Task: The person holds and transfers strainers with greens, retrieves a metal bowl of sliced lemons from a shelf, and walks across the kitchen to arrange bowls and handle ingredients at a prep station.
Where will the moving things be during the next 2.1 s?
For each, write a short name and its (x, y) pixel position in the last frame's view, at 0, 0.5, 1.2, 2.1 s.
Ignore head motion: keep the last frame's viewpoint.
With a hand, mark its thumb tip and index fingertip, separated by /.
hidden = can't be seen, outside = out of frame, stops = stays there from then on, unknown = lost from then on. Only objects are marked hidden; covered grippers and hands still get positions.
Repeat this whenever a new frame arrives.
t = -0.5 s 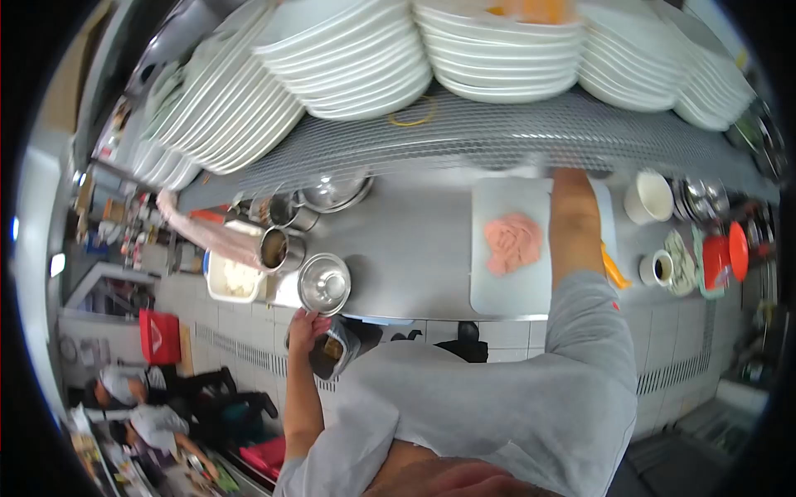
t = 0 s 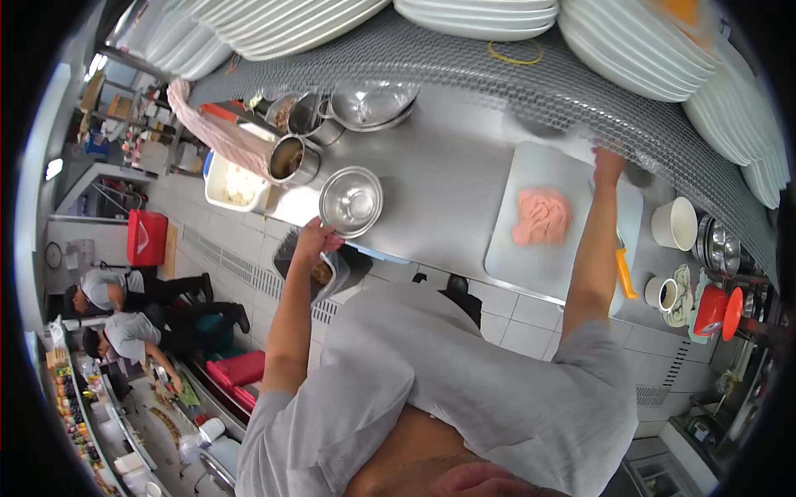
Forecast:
small steel bowl: (352, 201) (398, 224) (716, 296) (737, 282)
larger steel bowl: (350, 203) (386, 228) (475, 286) (762, 292)
left hand: (334, 224)/(335, 222) (366, 223)/(374, 206) (433, 267)/(447, 247) (644, 331)/(651, 303)
right hand: (604, 136)/(604, 136) (418, 244)/(431, 248) (701, 318)/(695, 317) (759, 293)/(744, 292)

